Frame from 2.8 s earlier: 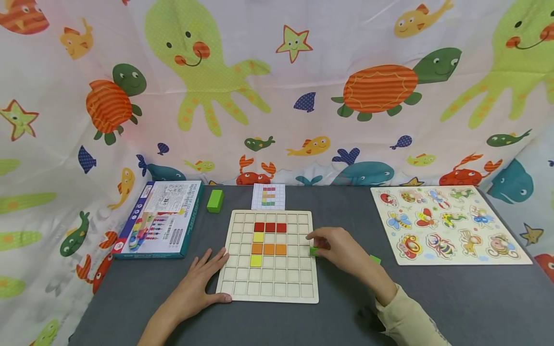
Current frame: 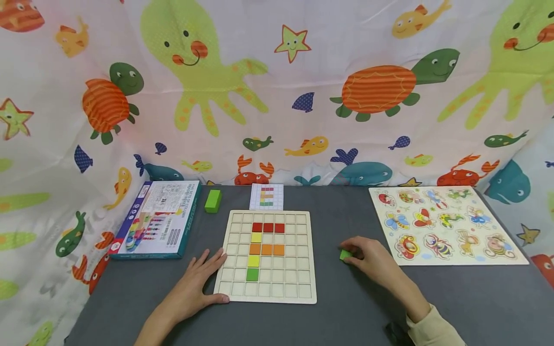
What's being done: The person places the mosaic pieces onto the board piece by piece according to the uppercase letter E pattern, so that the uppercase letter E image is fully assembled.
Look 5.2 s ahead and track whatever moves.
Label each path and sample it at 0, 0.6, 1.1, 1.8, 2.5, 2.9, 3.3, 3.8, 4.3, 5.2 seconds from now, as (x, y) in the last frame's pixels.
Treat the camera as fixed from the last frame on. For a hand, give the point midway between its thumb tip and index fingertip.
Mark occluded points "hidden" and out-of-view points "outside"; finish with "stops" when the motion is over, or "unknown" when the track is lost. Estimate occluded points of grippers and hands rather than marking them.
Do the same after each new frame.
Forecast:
green square tile: (345, 255) (334, 256) (305, 263) (265, 274) stops
green square tile: (372, 262) (372, 262) (372, 262) (372, 262) (372, 262) (371, 261) (371, 261) (364, 265) (322, 260) (278, 276)
right hand: (342, 252) (331, 251) (302, 251) (262, 266) (280, 257) (341, 242) (366, 255) (359, 256) (318, 253) (274, 268)

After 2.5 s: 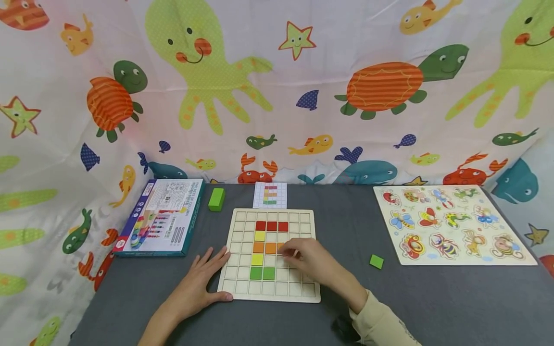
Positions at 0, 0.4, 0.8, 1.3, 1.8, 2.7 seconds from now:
green square tile: (377, 261) (376, 261) (375, 260) (369, 265) (326, 259) (282, 275)
right hand: (284, 255) (345, 241) (370, 254) (363, 255) (322, 252) (277, 267)

